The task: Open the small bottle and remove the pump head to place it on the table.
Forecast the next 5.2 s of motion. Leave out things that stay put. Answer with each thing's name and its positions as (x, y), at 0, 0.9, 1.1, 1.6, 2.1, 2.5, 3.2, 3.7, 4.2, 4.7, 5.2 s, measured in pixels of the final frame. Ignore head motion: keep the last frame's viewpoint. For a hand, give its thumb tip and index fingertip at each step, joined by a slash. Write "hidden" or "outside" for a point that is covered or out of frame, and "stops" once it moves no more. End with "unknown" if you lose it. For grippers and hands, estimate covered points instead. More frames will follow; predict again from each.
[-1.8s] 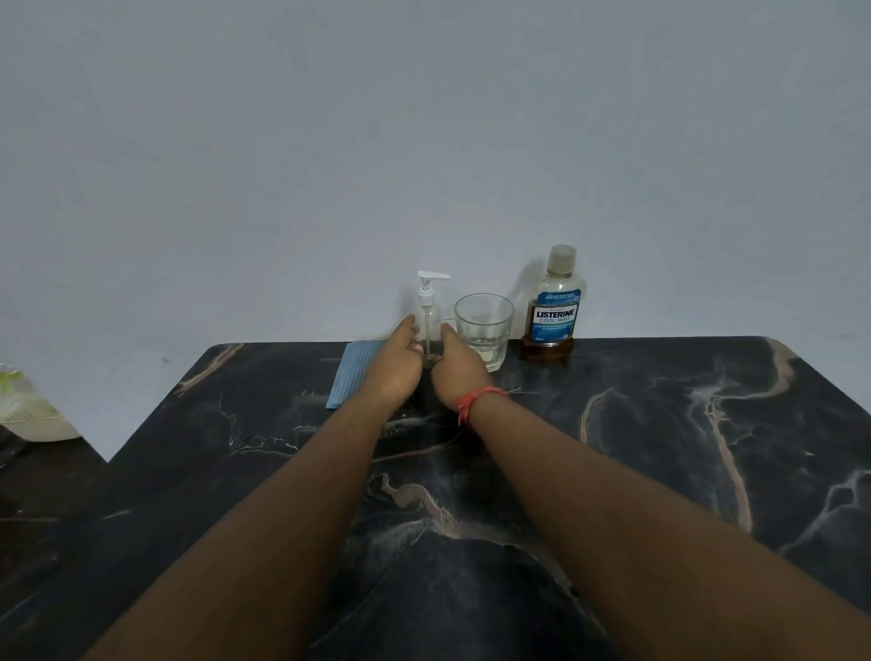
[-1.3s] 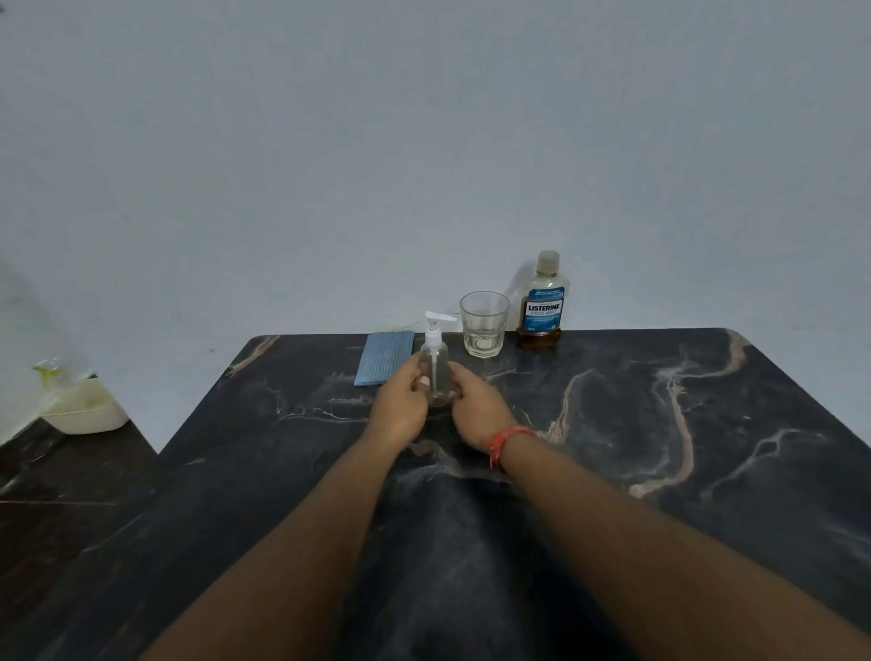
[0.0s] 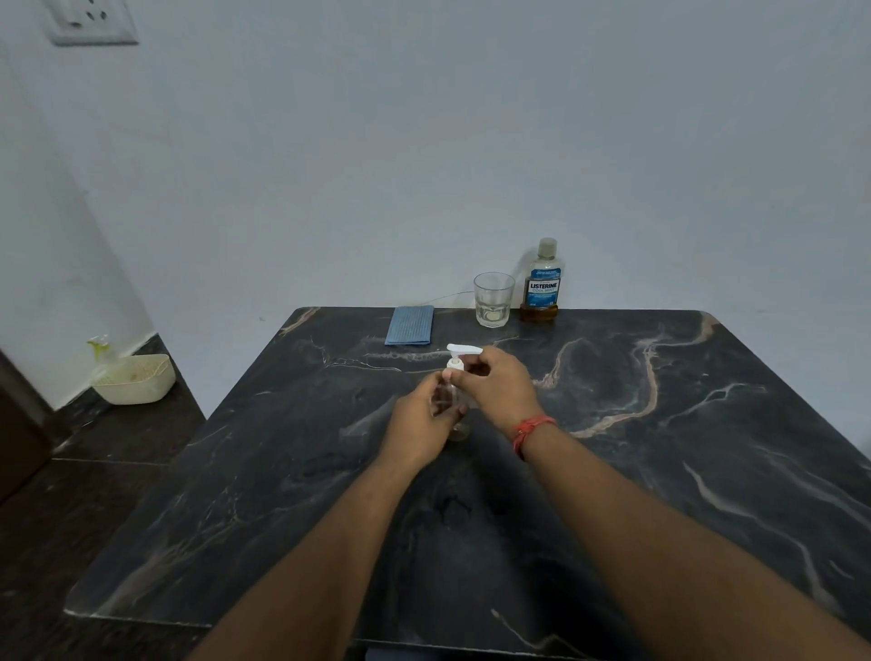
small clear bottle: (456, 410) (458, 411) (458, 411) (458, 411) (457, 412) (458, 413) (443, 396) (397, 358) (393, 348) stops
white pump head with tube: (456, 360) (458, 361) (456, 360) (456, 362) (457, 364) (458, 363) (503, 263) (458, 340) (440, 353) stops
left hand: (463, 406)/(459, 377) (464, 408)/(458, 378) (464, 408)/(459, 376) (463, 409)/(458, 374) (464, 408)/(458, 379) (464, 409)/(457, 374) (450, 399)/(444, 371) (401, 358)/(398, 344) (397, 350)/(392, 336) (394, 356)/(387, 341) (390, 356)/(372, 336)
right hand: (446, 370)/(458, 360) (445, 374)/(457, 362) (451, 375)/(450, 363) (449, 374)/(448, 359) (447, 378)/(459, 358) (450, 378)/(458, 354) (486, 275)/(498, 260) (453, 347)/(455, 355) (443, 353)/(447, 362) (438, 356)/(450, 363) (442, 345)/(464, 356)

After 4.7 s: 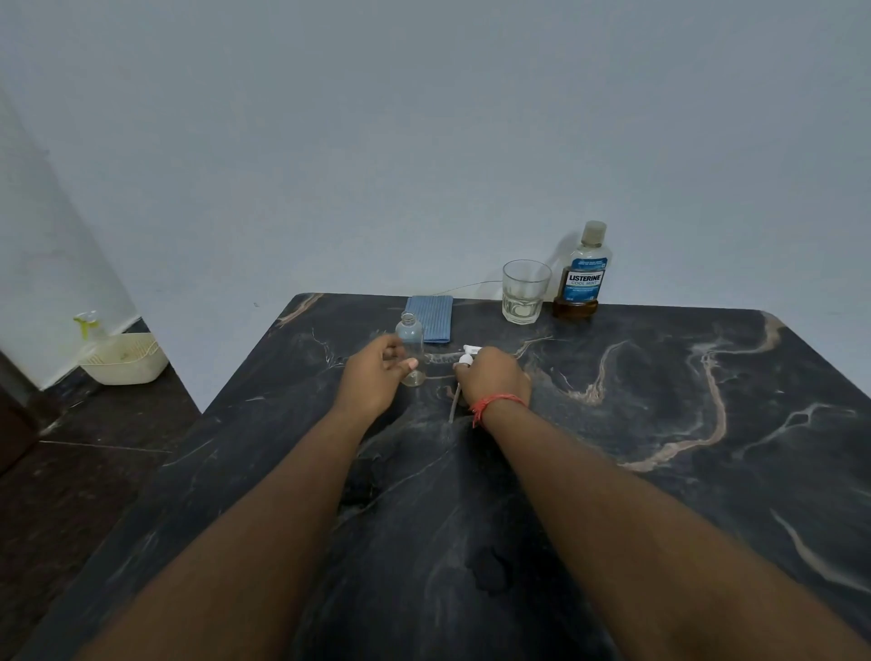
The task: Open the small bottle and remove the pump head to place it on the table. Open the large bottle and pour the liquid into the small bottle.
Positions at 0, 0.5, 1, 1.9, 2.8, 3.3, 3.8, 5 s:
large Listerine bottle: (584, 278) (584, 278) (584, 278) (584, 278) (590, 285) (608, 367) (622, 427) (626, 427)
white Listerine bottle cap: (593, 233) (593, 233) (593, 233) (593, 233) (601, 239) (623, 308) (643, 362) (659, 362)
left hand: (412, 360)/(403, 341) (408, 361)/(386, 335) (447, 401)/(412, 337) (600, 345)/(562, 307) (582, 315)/(570, 285) (590, 389)/(583, 358) (603, 443)/(590, 413) (622, 415)/(612, 367)
right hand: (463, 360)/(476, 368) (469, 349)/(493, 361) (531, 401)/(567, 344) (628, 361)/(649, 322) (608, 321)/(592, 294) (639, 405)/(620, 366) (662, 459)/(640, 416) (625, 364)/(639, 352)

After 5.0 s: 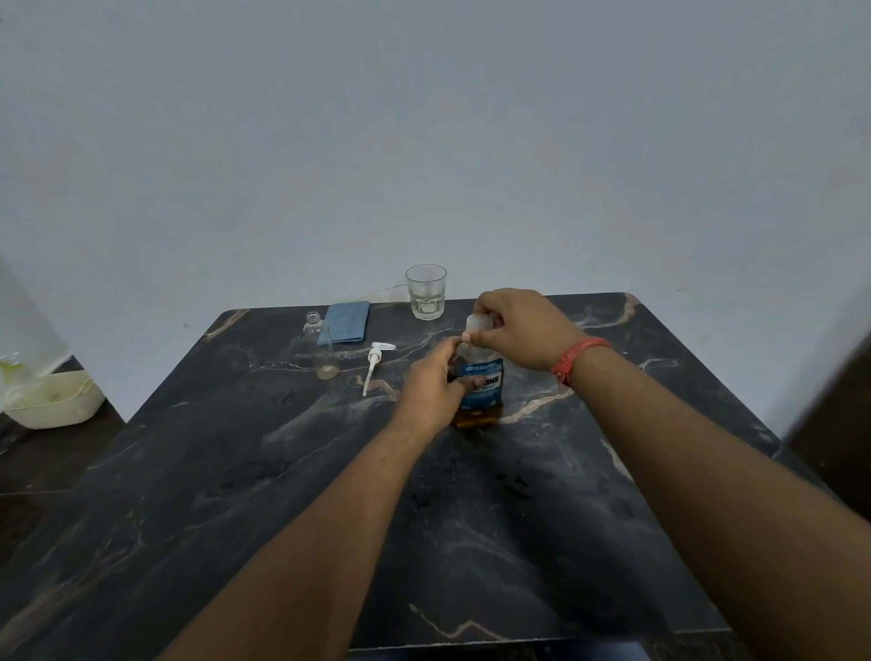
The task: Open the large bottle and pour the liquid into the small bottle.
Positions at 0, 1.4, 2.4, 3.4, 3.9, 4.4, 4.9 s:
large Listerine bottle: (478, 383) (478, 381) (478, 383) (478, 382) (492, 378) (510, 372) (506, 371)
white Listerine bottle cap: (479, 326) (475, 323) (478, 323) (493, 308) (560, 375) (570, 398) (570, 399)
left hand: (478, 375)/(470, 339) (476, 376)/(464, 339) (476, 376)/(464, 339) (476, 376)/(469, 343) (485, 372)/(475, 336) (503, 368)/(494, 335) (478, 383)/(459, 345)
right hand: (465, 332)/(480, 323) (499, 332)/(475, 347) (479, 327)/(457, 305) (495, 310)/(478, 299) (562, 367)/(551, 369) (570, 392)/(558, 370) (568, 388)/(572, 344)

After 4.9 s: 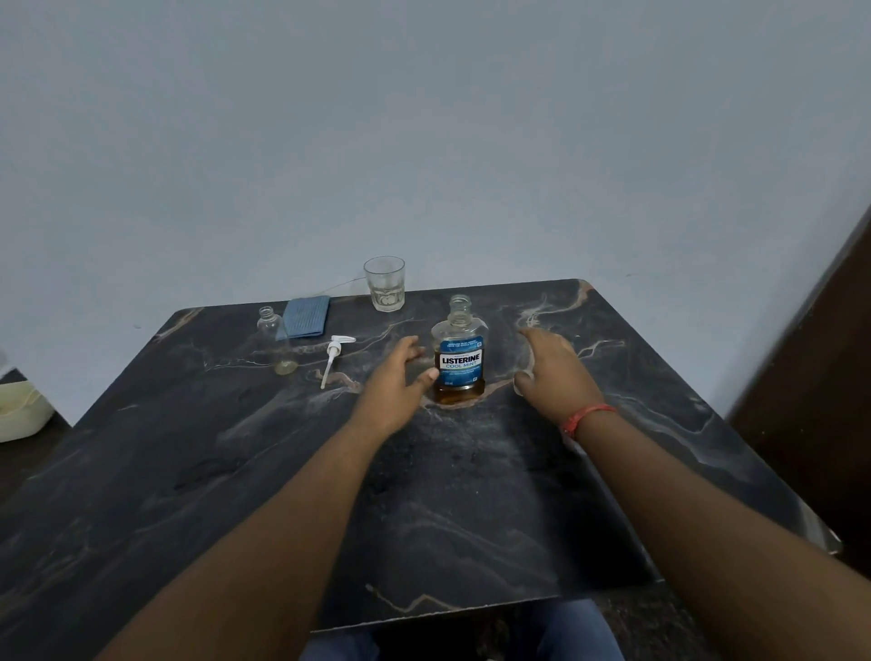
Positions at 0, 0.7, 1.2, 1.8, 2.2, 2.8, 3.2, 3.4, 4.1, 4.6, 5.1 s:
small clear bottle: (275, 341) (275, 341) (275, 341) (269, 347) (280, 388) (354, 399) (359, 390) stops
large Listerine bottle: (460, 358) (460, 358) (460, 358) (460, 358) (460, 358) (460, 358) (460, 358) (460, 358) (447, 362) (422, 363) (420, 350)
left hand: (432, 370)/(414, 334) (305, 377)/(268, 330) (275, 360)/(229, 331) (273, 360)/(263, 335) (288, 398)/(274, 373) (360, 409)/(350, 386) (362, 399)/(356, 376) (364, 399)/(355, 371) (364, 399)/(355, 367) stops
right hand: (519, 371)/(522, 328) (365, 349)/(385, 283) (308, 365)/(310, 334) (306, 368)/(285, 346) (323, 403)/(298, 387) (392, 413)/(372, 391) (483, 371)/(500, 346) (464, 376)/(486, 335) (443, 370)/(449, 340) (434, 372)/(419, 317) (438, 357)/(410, 303)

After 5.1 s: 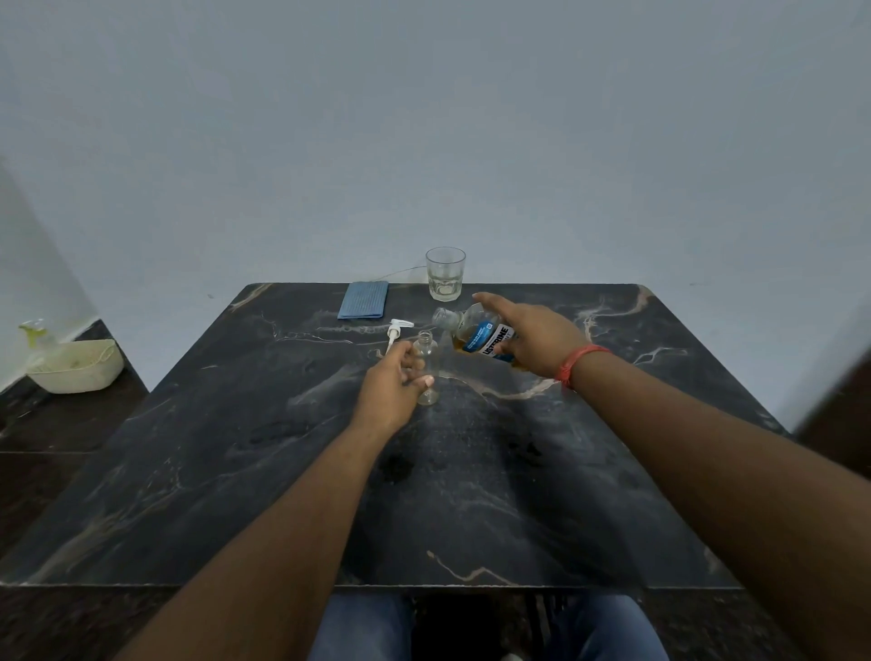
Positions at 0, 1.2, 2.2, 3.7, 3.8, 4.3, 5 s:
right hand: (503, 346)/(480, 291) (509, 332)/(473, 282) (505, 329)/(470, 281) (505, 324)/(468, 278) stops

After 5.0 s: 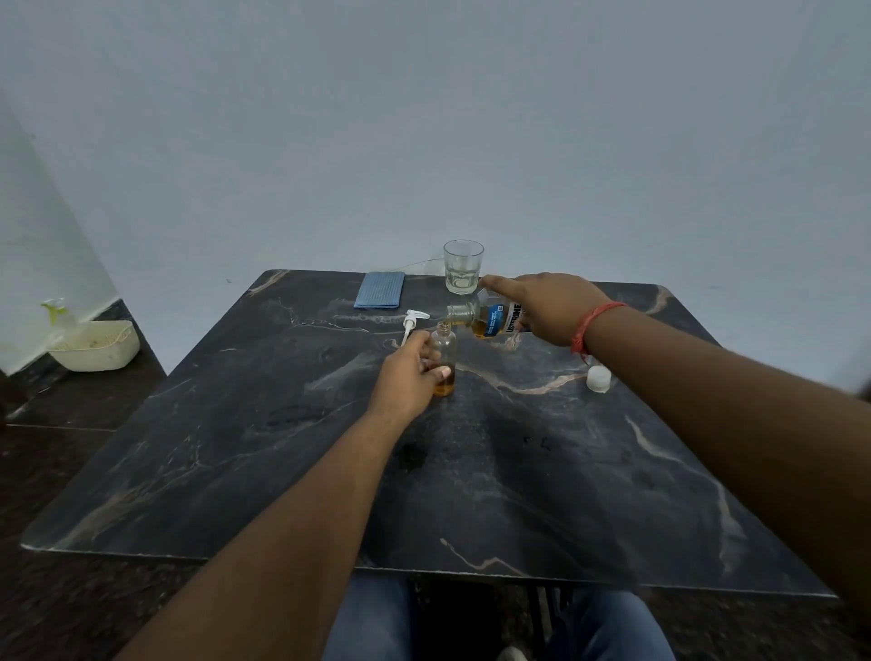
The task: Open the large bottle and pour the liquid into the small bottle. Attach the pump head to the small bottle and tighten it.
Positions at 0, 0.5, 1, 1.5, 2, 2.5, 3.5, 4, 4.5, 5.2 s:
small clear bottle: (444, 360) (443, 360) (442, 360) (442, 360) (441, 360) (442, 360) (443, 362) (367, 360) (347, 354) (346, 354)
white pump head with tube: (411, 320) (411, 320) (411, 320) (411, 320) (411, 320) (411, 320) (411, 320) (411, 320) (406, 319) (392, 304)
large Listerine bottle: (501, 316) (502, 316) (501, 321) (524, 329) (546, 348) stops
left hand: (444, 370)/(437, 337) (443, 370)/(438, 336) (443, 370)/(437, 337) (444, 370)/(436, 338) (442, 369)/(434, 337) (441, 378)/(428, 336) (449, 369)/(432, 331) (370, 367)/(355, 332) (344, 363)/(333, 324) (345, 364)/(333, 324)
right hand: (525, 314)/(486, 269) (523, 310)/(484, 265) (522, 324)/(487, 274) (522, 338)/(537, 298) (540, 357)/(552, 323) (553, 363)/(581, 312) (486, 371)/(495, 325) (441, 362)/(450, 331) (410, 318)/(427, 329) (392, 311)/(403, 315)

